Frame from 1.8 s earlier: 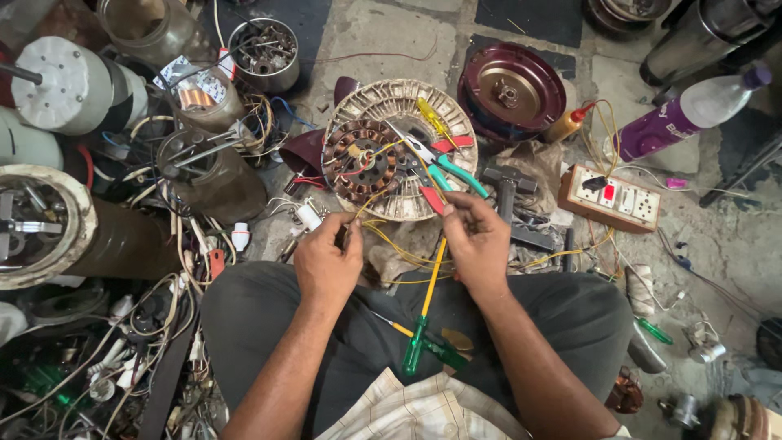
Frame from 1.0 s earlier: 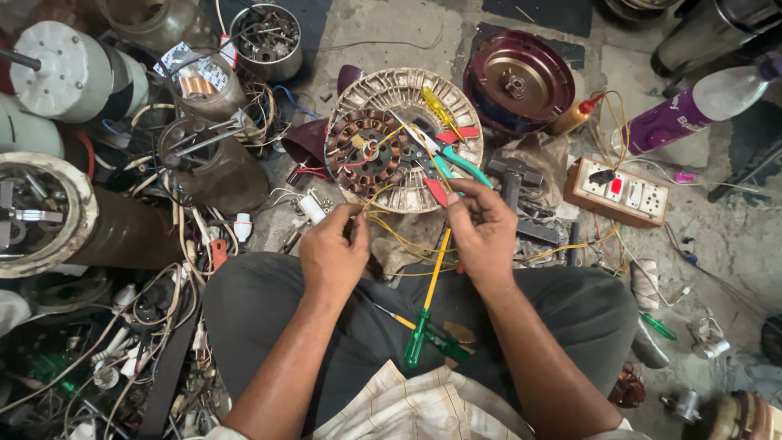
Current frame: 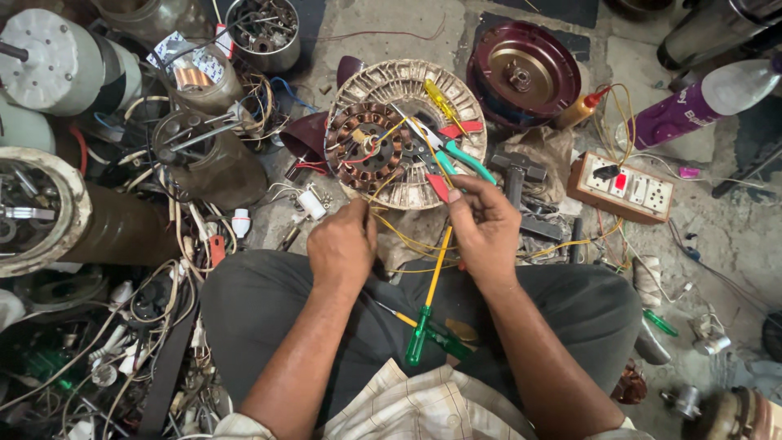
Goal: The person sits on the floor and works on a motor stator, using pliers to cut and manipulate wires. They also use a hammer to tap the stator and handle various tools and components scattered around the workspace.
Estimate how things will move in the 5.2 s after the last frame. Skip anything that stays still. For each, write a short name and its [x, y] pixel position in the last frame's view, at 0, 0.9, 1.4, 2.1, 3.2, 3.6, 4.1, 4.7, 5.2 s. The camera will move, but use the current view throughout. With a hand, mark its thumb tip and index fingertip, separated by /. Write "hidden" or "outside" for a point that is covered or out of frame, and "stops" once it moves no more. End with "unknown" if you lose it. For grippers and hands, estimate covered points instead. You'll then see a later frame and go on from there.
yellow test lead wire: [375, 196] [374, 196] [333, 210] [374, 209] [339, 212] [302, 192] [310, 194] stops
yellow test lead wire: [442, 171] [439, 163] [521, 169] [464, 119] [457, 125] [434, 134] [437, 138] [427, 140] [422, 155]
left hand: [371, 216]/[362, 215] [371, 220]/[361, 216] [328, 236]/[323, 230] [374, 233]/[374, 230] [353, 242]/[353, 237] [309, 216]/[307, 211] [319, 219]/[317, 214] stops
right hand: [454, 195]/[451, 181] [452, 188]/[449, 171] [527, 214]/[530, 198] [483, 134]/[476, 126] [459, 154]/[452, 149] [454, 145]/[452, 146] [447, 146]/[446, 145] [439, 152]/[441, 150] [437, 164]/[438, 156]

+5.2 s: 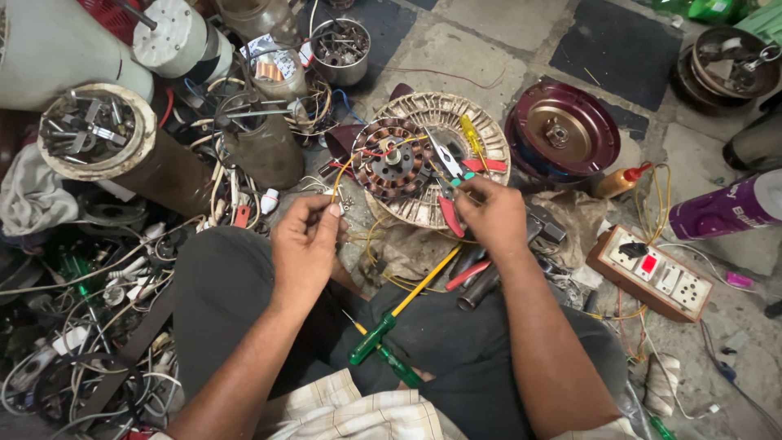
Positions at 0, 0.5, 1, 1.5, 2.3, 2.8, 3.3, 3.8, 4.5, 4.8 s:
yellow test lead wire: [336, 187] [336, 187] [333, 187] [378, 207] [418, 182] [412, 187] [406, 190] stops
left hand: [336, 209]/[337, 206] [335, 209]/[336, 205] [331, 208]/[333, 206] [378, 238]/[378, 231] [419, 203]/[418, 197] [409, 210]/[411, 206] [401, 211]/[399, 204] stops
right hand: [458, 194]/[462, 188] [456, 208]/[455, 204] [458, 205]/[462, 201] [460, 204]/[465, 199] [462, 207]/[466, 200] [462, 207]/[465, 200] [463, 207]/[466, 200] [469, 187]/[472, 184] [471, 186]/[476, 184] [463, 201]/[466, 199]

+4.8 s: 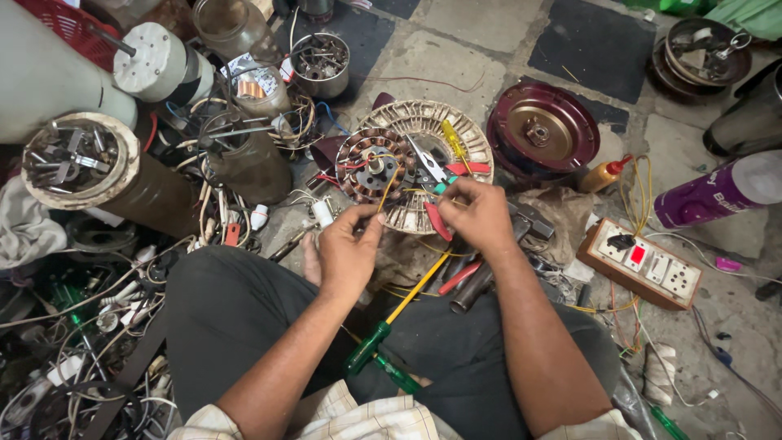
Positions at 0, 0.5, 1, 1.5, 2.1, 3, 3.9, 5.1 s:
yellow test lead wire: [384, 197] [383, 199] [389, 208] [297, 221] [308, 212] [307, 216] [309, 209] [330, 209]
yellow test lead wire: [428, 193] [426, 196] [426, 192] [456, 165] [369, 213] [366, 181] [360, 198] [430, 170]
left hand: [381, 218]/[380, 211] [380, 220]/[380, 213] [381, 233]/[380, 225] [296, 238]/[298, 236] [308, 232]/[309, 232] [323, 223]/[319, 219] stops
right hand: [444, 202]/[447, 199] [445, 208]/[447, 203] [446, 204]/[444, 200] [469, 178]/[468, 180] [387, 225]/[386, 218] [383, 214]/[379, 192] [379, 219]/[373, 202] [452, 193]/[449, 184]

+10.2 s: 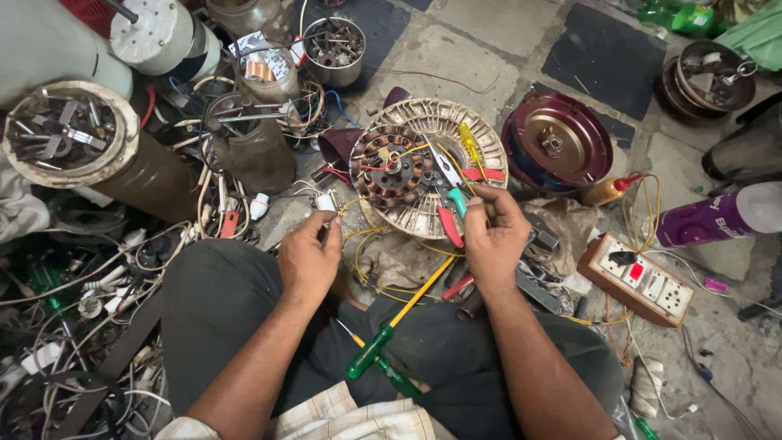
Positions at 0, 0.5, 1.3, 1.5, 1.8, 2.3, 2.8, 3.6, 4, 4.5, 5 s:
yellow test lead wire: [345, 207] [346, 208] [347, 208] [347, 207] [346, 207] [347, 207] [351, 209] [390, 215] [389, 213] [352, 216] [351, 217]
left hand: [339, 220]/[335, 214] [340, 222]/[335, 218] [339, 222]/[335, 219] [341, 221]/[335, 215] [340, 222]/[335, 219] [341, 222]/[335, 218] [344, 224]/[341, 219] [380, 232]/[380, 220] [379, 233]/[380, 220] [344, 232]/[344, 219] [344, 231]/[343, 220]

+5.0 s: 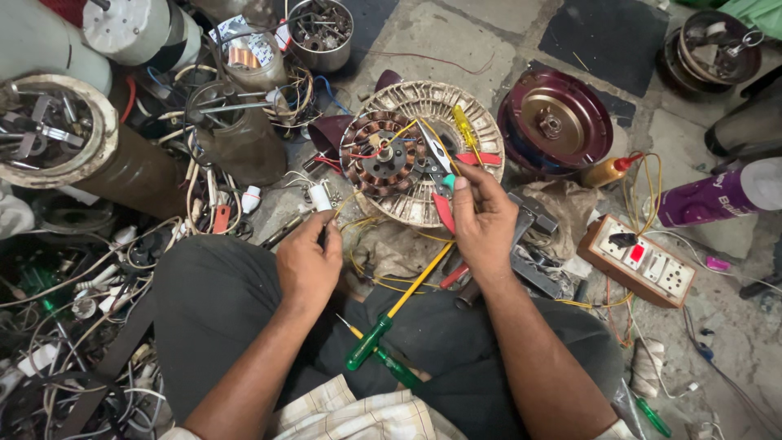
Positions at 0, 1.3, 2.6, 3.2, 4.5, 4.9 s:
yellow test lead wire: [341, 207] [336, 209] [367, 250] [384, 264] [423, 283] [425, 322]
yellow test lead wire: [445, 153] [446, 154] [369, 257] [386, 270] [426, 287] [429, 323]
left hand: [334, 222]/[333, 210] [330, 224]/[329, 216] [381, 271]/[385, 261] [391, 285]/[395, 283] [408, 292]/[411, 281] [395, 321]/[412, 315]
right hand: [459, 181]/[457, 167] [459, 184]/[458, 169] [517, 269]/[520, 257] [636, 256]/[642, 245] [637, 388]/[632, 379] [609, 346]/[617, 351]

